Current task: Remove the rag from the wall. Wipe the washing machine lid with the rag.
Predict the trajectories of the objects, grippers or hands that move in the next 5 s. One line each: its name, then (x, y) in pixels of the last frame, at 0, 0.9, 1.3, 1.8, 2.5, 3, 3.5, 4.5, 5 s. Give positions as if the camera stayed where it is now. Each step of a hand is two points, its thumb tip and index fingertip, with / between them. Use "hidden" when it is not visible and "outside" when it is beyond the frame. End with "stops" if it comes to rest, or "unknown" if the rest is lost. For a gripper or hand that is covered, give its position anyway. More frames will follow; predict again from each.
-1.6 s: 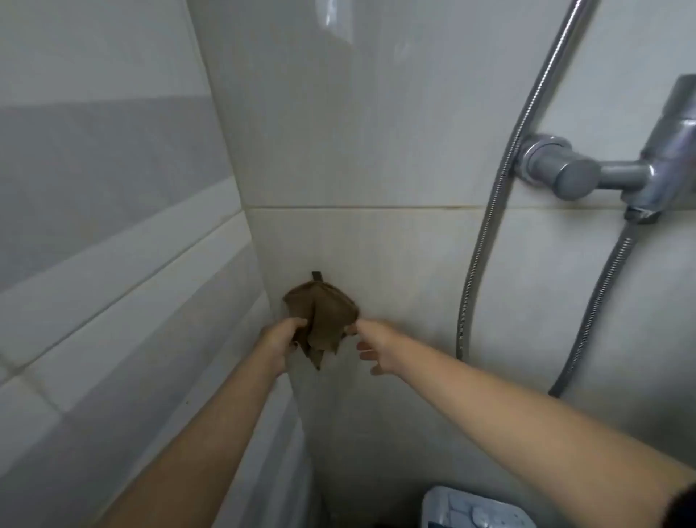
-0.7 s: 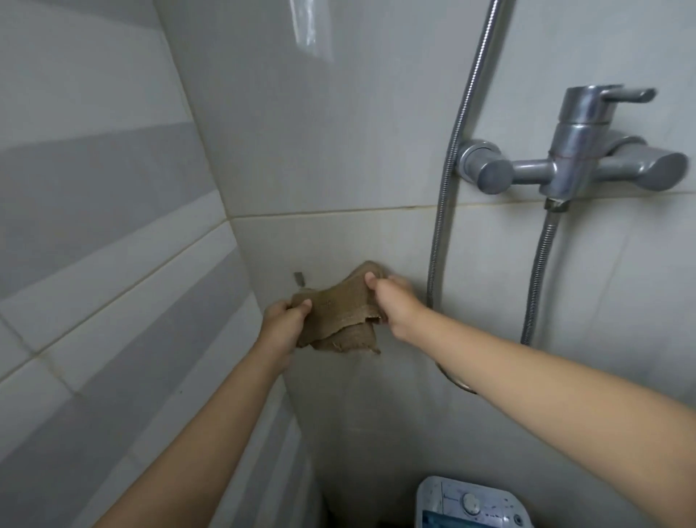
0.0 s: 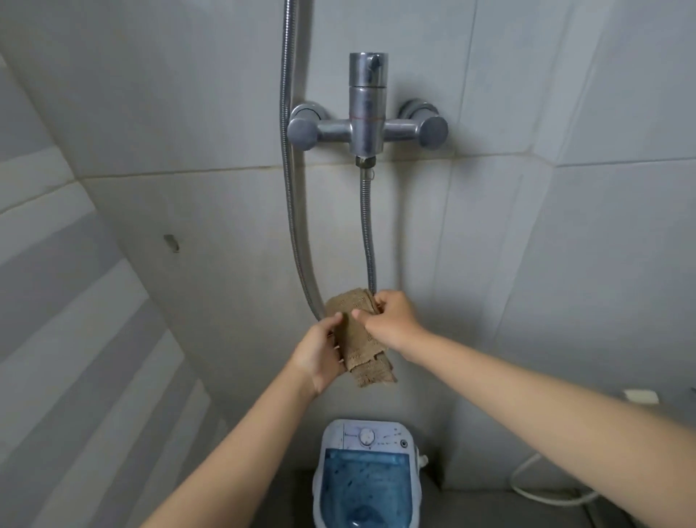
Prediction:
brown rag: (358, 337) (392, 396) (382, 422) (384, 430) (355, 426) (332, 426) (315, 466) outside outside
left hand: (345, 316)/(359, 318) (392, 415)/(385, 380) (375, 425)/(371, 413) (380, 432)/(377, 427) (339, 514)/(327, 454) outside/(316, 472) outside/(322, 470) outside/(317, 470) outside/(319, 471)
right hand: (350, 311)/(365, 316) (393, 414)/(395, 400) (381, 416)/(382, 419) (384, 420)/(384, 426) (357, 435)/(357, 424) (344, 437)/(338, 423) (332, 470)/(320, 460) outside outside

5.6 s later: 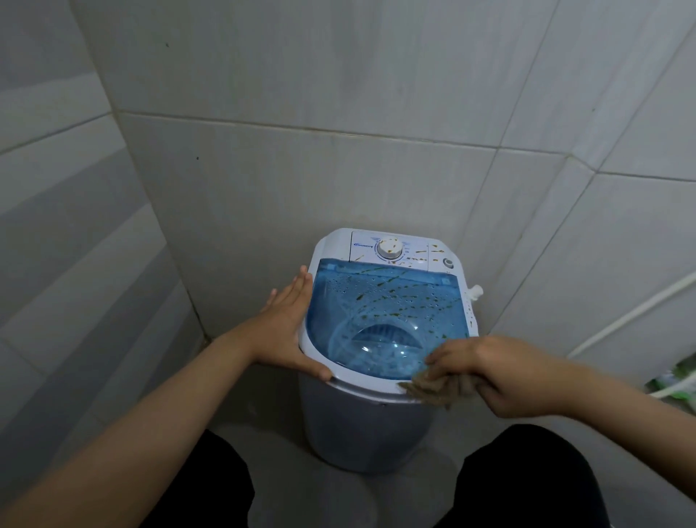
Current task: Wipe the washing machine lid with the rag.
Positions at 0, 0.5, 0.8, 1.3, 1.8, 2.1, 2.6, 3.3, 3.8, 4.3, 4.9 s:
brown rag: (442, 388) (460, 238) (444, 251) (456, 288) (459, 333) (434, 356) (376, 363) (414, 238) (422, 272) (405, 233) (403, 263)
left hand: (332, 375)/(312, 269) (348, 378)/(329, 271) stops
right hand: (479, 375)/(424, 371) (474, 249)/(459, 227) (460, 271)/(442, 242) (472, 309)/(451, 282) (475, 367)/(456, 329) (452, 388)/(451, 346) (397, 393)/(375, 373) (435, 254)/(422, 238) (449, 283)/(428, 271) (423, 239)/(410, 230) (425, 269)/(408, 268)

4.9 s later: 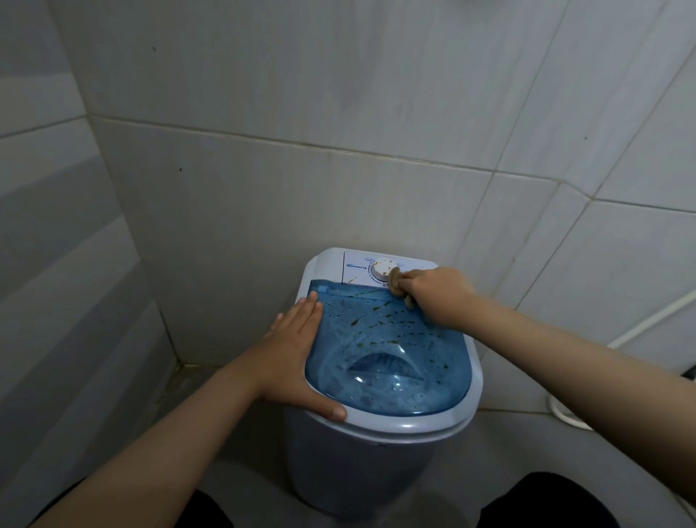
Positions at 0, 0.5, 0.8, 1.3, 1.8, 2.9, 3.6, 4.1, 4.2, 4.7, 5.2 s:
brown rag: (399, 285) (379, 242) (368, 258) (385, 269) (333, 253) (398, 292) (425, 359) (408, 295) (402, 288) (398, 334) (376, 292)
right hand: (422, 292)/(404, 291) (406, 239)/(376, 228) (393, 266)/(374, 251) (409, 265)/(380, 257) (352, 258)/(341, 250) (427, 301)/(401, 285) (450, 382)/(435, 354) (428, 306)/(412, 292) (422, 298)/(411, 284) (425, 346)/(402, 322) (400, 295)/(372, 281)

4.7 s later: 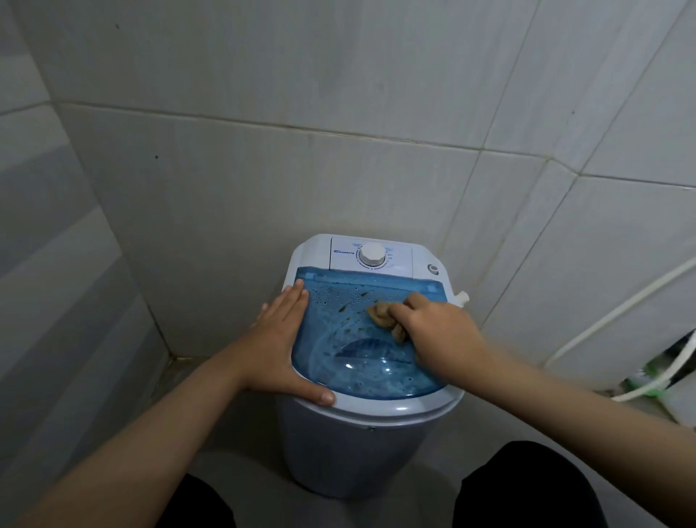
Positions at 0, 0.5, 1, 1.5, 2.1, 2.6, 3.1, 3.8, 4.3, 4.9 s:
brown rag: (386, 318) (362, 277) (348, 293) (353, 313) (316, 285) (334, 357) (356, 360) (397, 353) (317, 256) (359, 305)
right hand: (414, 329)/(390, 306) (387, 279)/(358, 266) (379, 296)/(353, 279) (384, 304)/(351, 302) (346, 294)/(318, 278) (358, 363)/(322, 346) (375, 367)/(353, 350) (395, 343)/(406, 353) (337, 258)/(326, 245) (394, 307)/(348, 295)

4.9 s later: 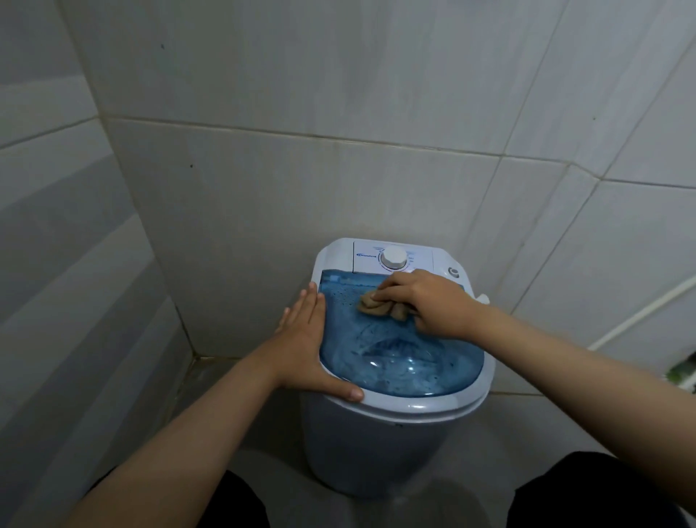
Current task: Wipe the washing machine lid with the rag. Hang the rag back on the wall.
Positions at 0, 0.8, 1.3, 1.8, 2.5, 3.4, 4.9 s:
brown rag: (383, 307) (381, 370) (416, 394) (425, 304) (432, 185) hidden outside
left hand: (363, 396)/(323, 285) (368, 400)/(327, 285) (364, 400)/(325, 287) (388, 372)/(346, 277) (413, 166)/(417, 174) unknown
right hand: (417, 309)/(372, 296) (406, 385)/(380, 356) (445, 390)/(404, 388) (440, 311)/(421, 293) (463, 153)/(462, 124) unknown

